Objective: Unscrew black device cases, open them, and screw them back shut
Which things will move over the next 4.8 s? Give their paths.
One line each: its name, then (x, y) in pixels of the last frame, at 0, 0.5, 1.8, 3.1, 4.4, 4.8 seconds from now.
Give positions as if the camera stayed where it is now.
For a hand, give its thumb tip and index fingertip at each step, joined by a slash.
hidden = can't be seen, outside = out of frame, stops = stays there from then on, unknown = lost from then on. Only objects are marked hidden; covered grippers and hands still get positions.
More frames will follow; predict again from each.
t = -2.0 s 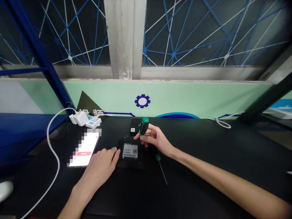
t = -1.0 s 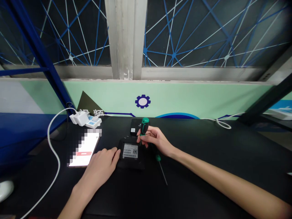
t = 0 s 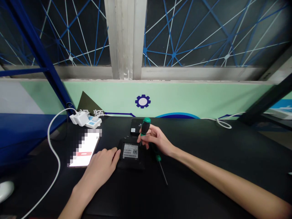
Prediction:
right hand: (141, 137)/(140, 133) (140, 138)/(137, 136) (139, 138)/(137, 137) (140, 136)/(138, 133) (138, 144)/(145, 140) (139, 143)/(145, 142)

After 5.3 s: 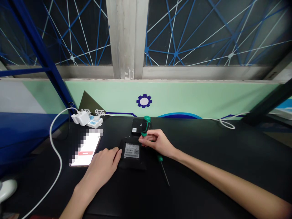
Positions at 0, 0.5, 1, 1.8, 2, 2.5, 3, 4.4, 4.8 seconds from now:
short green-handled screwdriver: (146, 128) (145, 128) (145, 126) (159, 131) (157, 136) (153, 138) (153, 139) (159, 138) (160, 142)
black case cover with white label: (132, 152) (132, 152) (132, 152) (132, 152) (132, 152) (132, 152) (132, 152) (133, 154) (132, 159)
left hand: (119, 150)/(118, 155) (119, 151)/(118, 156) (119, 150)/(118, 156) (119, 150)/(119, 157) (119, 150)/(118, 159) (120, 150)/(118, 156) (119, 150)/(118, 156) (123, 151)/(119, 151) (122, 148)/(123, 147)
right hand: (139, 142)/(141, 142) (140, 142)/(146, 142) (142, 138)/(139, 140) (146, 133)/(144, 136) (148, 133)/(142, 138) (144, 135)/(141, 137) (144, 136)/(142, 140) (153, 120)/(153, 127) (148, 130)/(152, 134)

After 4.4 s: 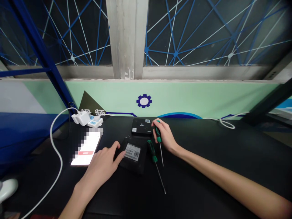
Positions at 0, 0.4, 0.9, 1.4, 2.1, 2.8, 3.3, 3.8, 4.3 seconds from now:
short green-handled screwdriver: (159, 137) (159, 142) (161, 151) (158, 155) (158, 156) (151, 120) (151, 121) (149, 122) (148, 122)
left hand: (123, 151)/(119, 151) (122, 148)/(123, 146) (125, 142)/(126, 142) (126, 141)/(128, 143) (128, 142)/(128, 142) (130, 145)/(128, 143) (129, 145)/(129, 143) (130, 144)/(129, 142) (133, 146)/(131, 143)
right hand: (153, 120)/(153, 127) (148, 129)/(151, 134) (146, 139)/(155, 142) (147, 140)/(153, 141) (152, 167)/(144, 144) (149, 126)/(153, 110) (148, 126)/(154, 109) (146, 129)/(150, 110) (144, 130)/(150, 109)

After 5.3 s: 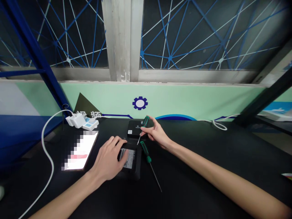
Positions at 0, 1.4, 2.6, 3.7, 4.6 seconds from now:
short green-handled screwdriver: (144, 125) (141, 129) (150, 135) (154, 154) (154, 156)
left hand: (126, 148)/(128, 144) (125, 147)/(127, 142) (124, 147)/(123, 145) (121, 142)/(122, 145) (110, 145)/(111, 150)
right hand: (141, 127)/(147, 116) (138, 133)/(141, 119) (148, 140)/(145, 127) (149, 150)/(147, 144) (135, 180)/(127, 147)

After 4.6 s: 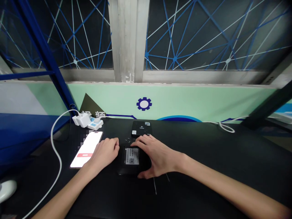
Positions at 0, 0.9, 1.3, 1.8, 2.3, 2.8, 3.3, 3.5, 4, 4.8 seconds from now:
black case cover with white label: (132, 157) (134, 153) (142, 133) (146, 132) stops
left hand: (115, 144)/(116, 150) (116, 143)/(116, 149) (120, 145)/(117, 153) (119, 145)/(116, 153) (120, 145)/(116, 153) (120, 145)/(117, 152) (119, 146)/(117, 152) stops
right hand: (141, 180)/(132, 147) (144, 174)/(148, 155) (145, 145)/(156, 140) (146, 141)/(156, 138) (146, 139)/(154, 137) (144, 154)/(144, 154) (142, 152)/(139, 149) (141, 153)/(138, 149) (142, 154)/(141, 151) (142, 154)/(145, 155)

